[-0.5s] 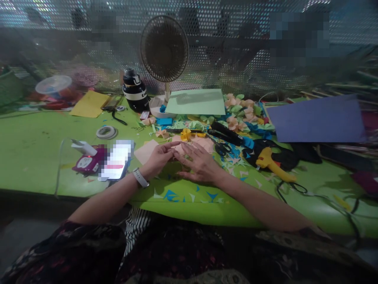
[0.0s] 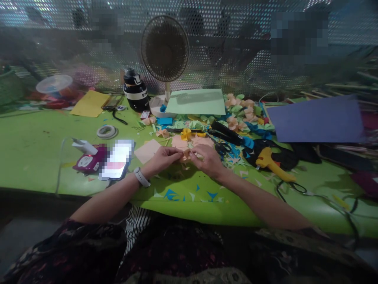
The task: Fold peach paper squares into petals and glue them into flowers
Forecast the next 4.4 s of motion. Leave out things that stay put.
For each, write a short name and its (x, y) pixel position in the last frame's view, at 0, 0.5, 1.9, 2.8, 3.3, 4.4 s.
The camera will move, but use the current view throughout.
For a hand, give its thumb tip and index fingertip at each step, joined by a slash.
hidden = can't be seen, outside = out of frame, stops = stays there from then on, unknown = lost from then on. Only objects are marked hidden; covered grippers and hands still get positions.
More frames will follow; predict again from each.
left hand: (185, 155)/(185, 158) (184, 155)/(183, 160) (185, 157)/(184, 160) (185, 157)/(183, 146) (181, 151)/(180, 143) (183, 154)/(183, 143)
right hand: (190, 153)/(189, 155) (191, 156)/(188, 149) (190, 155)/(186, 145) (191, 153)/(189, 145) (194, 146)/(196, 145) (187, 163)/(186, 151)

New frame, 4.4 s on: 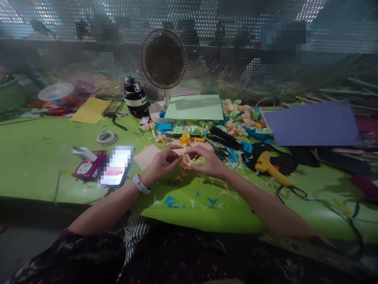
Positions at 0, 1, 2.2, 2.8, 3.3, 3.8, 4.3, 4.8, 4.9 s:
peach paper flower: (185, 160) (183, 154) (187, 167) stops
left hand: (182, 159)/(182, 149) (180, 156)/(178, 154) (178, 151)/(174, 155) (135, 118)/(136, 123) (165, 151)/(162, 151) (183, 152)/(181, 154) (199, 161)/(195, 162) stops
right hand: (186, 168)/(185, 156) (186, 162)/(186, 151) (219, 133)/(217, 133) (211, 154)/(209, 152) (209, 156)/(208, 156) (209, 152)/(206, 149) (204, 154)/(204, 157) stops

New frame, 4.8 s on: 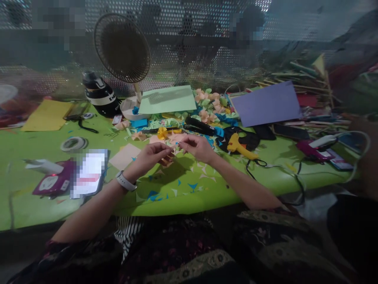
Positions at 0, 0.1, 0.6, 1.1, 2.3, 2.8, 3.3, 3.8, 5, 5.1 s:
black-handled scissors: (195, 138) (195, 138) (195, 138) (196, 141) (187, 129) (173, 132) stops
small blue pen-like tool: hidden hidden hidden hidden hidden hidden (205, 141) (171, 143) (174, 147) (174, 147)
left hand: (174, 150)/(171, 153) (173, 149)/(170, 152) (170, 145)/(167, 149) (167, 144)/(166, 149) (163, 140)/(163, 144) (164, 142)/(164, 144) (164, 142)/(163, 143) (161, 140)/(162, 140) (164, 143)/(165, 141) (164, 143)/(164, 142)
right hand: (178, 144)/(180, 147) (178, 143)/(180, 147) (199, 124)/(199, 129) (206, 141)/(204, 138) (195, 131)/(195, 128) (194, 136)/(197, 135) (205, 145)/(204, 144) (172, 148)/(169, 145) (177, 150)/(169, 149) (177, 150)/(170, 150)

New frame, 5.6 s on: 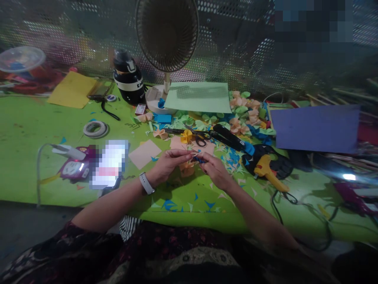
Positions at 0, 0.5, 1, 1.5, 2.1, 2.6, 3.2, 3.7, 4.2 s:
peach paper flower: (187, 168) (187, 168) (187, 167) (187, 167) (188, 165) (191, 161) stops
left hand: (194, 157)/(192, 153) (193, 156)/(193, 154) (192, 153)/(190, 152) (191, 153)/(190, 150) (188, 149)/(186, 149) (186, 148)/(186, 149) (187, 150)/(188, 149) stops
right hand: (201, 164)/(192, 161) (201, 165)/(192, 164) (194, 164)/(190, 163) (194, 159)/(192, 161) stops

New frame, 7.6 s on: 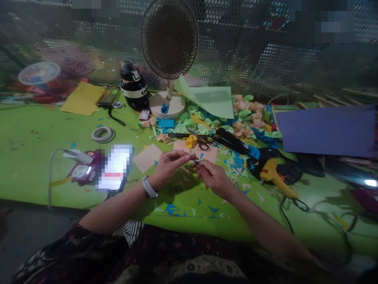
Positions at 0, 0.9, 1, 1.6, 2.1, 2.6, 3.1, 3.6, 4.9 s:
peach paper flower: (196, 161) (191, 178) (183, 182) (176, 184) hidden hidden hidden hidden hidden
small blue pen-like tool: (198, 163) (212, 169) (212, 172) (206, 181) (213, 163) (213, 161) (212, 161) (213, 161) (215, 161)
left hand: (191, 157)/(191, 157) (197, 172)/(192, 174) (196, 174)/(191, 176) (196, 180)/(190, 182) (203, 175)/(201, 166) (201, 168)/(195, 169) (203, 171)/(198, 171) (201, 168)/(199, 168) (190, 158)/(184, 164)
right hand: (197, 167)/(198, 174) (205, 173)/(198, 168) (203, 177)/(197, 172) (193, 190)/(195, 188) (202, 161)/(197, 164) (202, 159)/(197, 158) (204, 158)/(197, 157) (205, 157)/(198, 157) (207, 157)/(204, 162)

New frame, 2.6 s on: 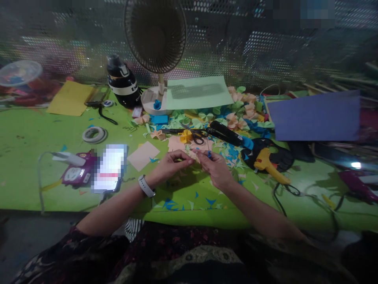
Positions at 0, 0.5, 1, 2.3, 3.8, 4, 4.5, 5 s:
left hand: (195, 162)/(191, 164) (198, 165)/(193, 166) (196, 162)/(194, 162) (185, 153)/(179, 159) (189, 152)/(186, 152) (191, 155)/(189, 153) (192, 157)/(190, 157) (192, 158)/(190, 159)
right hand: (196, 153)/(191, 153) (198, 152)/(192, 152) (199, 151)/(192, 151) (200, 151)/(199, 156) (194, 156)/(196, 164) (193, 157)/(198, 165) (194, 160)/(198, 167) (194, 162)/(199, 169)

